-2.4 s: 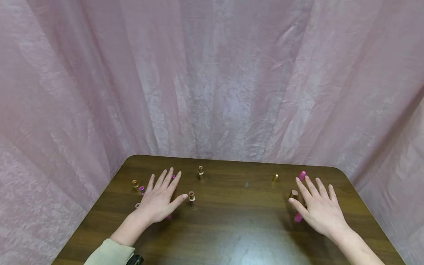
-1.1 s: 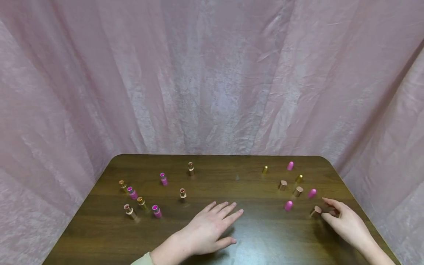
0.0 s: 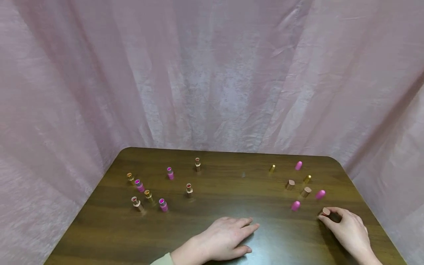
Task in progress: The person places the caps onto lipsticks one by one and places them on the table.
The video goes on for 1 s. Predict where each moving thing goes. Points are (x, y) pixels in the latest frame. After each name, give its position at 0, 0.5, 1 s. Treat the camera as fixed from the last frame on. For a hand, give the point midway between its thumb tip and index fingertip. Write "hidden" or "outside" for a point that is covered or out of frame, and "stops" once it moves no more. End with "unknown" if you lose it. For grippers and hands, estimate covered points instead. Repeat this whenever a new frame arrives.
rose-gold lipstick cap: (324, 213) (326, 211) (316, 197)
left hand: (253, 236) (245, 227) (196, 184)
right hand: (318, 212) (321, 210) (310, 198)

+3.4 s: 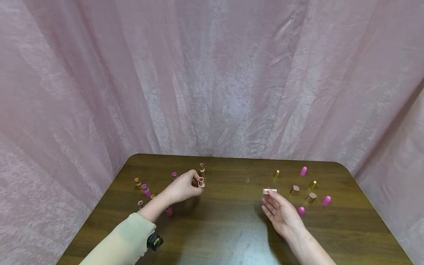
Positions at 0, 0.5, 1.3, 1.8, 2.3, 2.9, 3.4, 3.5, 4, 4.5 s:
rose-gold lipstick cap: (270, 191) (270, 190) (269, 186) (262, 187) (254, 187) (249, 189) (246, 190) (246, 190) (244, 191) (244, 193)
rose-gold lipstick tube: (201, 183) (211, 184) (224, 186) (230, 186) (233, 187) (233, 188) (232, 189) (232, 189) (232, 192) (236, 197)
left hand: (199, 187) (207, 185) (220, 186) (226, 187) (229, 188) (230, 188) (231, 189) (232, 190) (231, 191) (236, 197)
right hand: (267, 191) (268, 189) (266, 184) (261, 186) (253, 186) (248, 187) (246, 188) (245, 188) (242, 188) (242, 188)

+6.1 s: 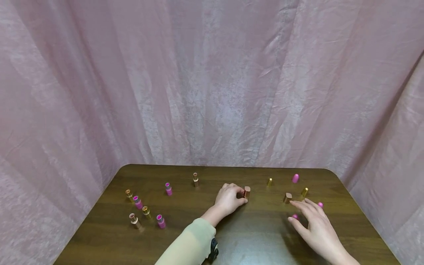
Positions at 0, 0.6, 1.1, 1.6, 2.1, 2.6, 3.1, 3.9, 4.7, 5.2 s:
rose-gold lipstick tube: (246, 197) (249, 189) stops
pink lipstick cap: (320, 205) (320, 205) (320, 205) (320, 205) (320, 205) (319, 207) (318, 207) (322, 203) (291, 197) (272, 200)
left hand: (243, 197) (246, 188) (242, 188) (242, 201) (239, 214) (249, 233) (258, 244) (253, 240) (235, 229) (217, 219)
right hand: (287, 210) (292, 210) (306, 205) (321, 201) (320, 204) (315, 205) (314, 205) (317, 201) (285, 194) (268, 197)

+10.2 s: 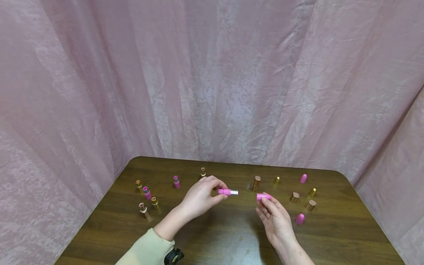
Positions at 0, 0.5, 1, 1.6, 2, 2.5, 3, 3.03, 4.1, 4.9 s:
pink lipstick cap: (264, 197) (255, 197) (250, 198) (247, 199) (246, 199) (245, 201) (238, 195) (238, 194) (242, 184) (243, 181)
pink lipstick tube: (227, 192) (233, 195) (234, 197) (233, 198) (234, 198) (235, 203) (234, 200) (234, 199) (241, 191) (243, 188)
left hand: (225, 193) (231, 196) (232, 197) (233, 198) (234, 199) (234, 204) (234, 200) (234, 200) (239, 189) (237, 184)
right hand: (260, 195) (252, 195) (246, 195) (244, 196) (243, 197) (242, 198) (247, 202) (248, 203) (264, 215) (271, 211)

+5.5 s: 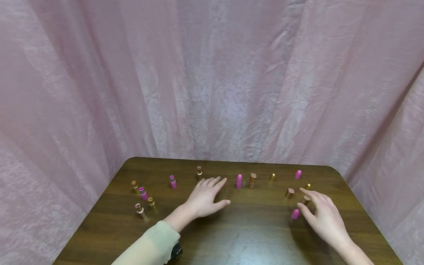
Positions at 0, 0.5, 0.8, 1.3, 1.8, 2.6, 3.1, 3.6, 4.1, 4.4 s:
rose-gold lipstick cap: (305, 199) (305, 199) (305, 199) (306, 199) (306, 199) (310, 198) (316, 191) (298, 190) (282, 193) (278, 195)
left hand: (226, 189) (231, 204) (239, 218) (256, 237) (265, 235) (263, 235) (255, 228) (239, 222) (224, 217) (213, 215)
right hand: (295, 196) (307, 196) (306, 198) (302, 197) (300, 199) (305, 198) (311, 192) (293, 191) (277, 191) (274, 194)

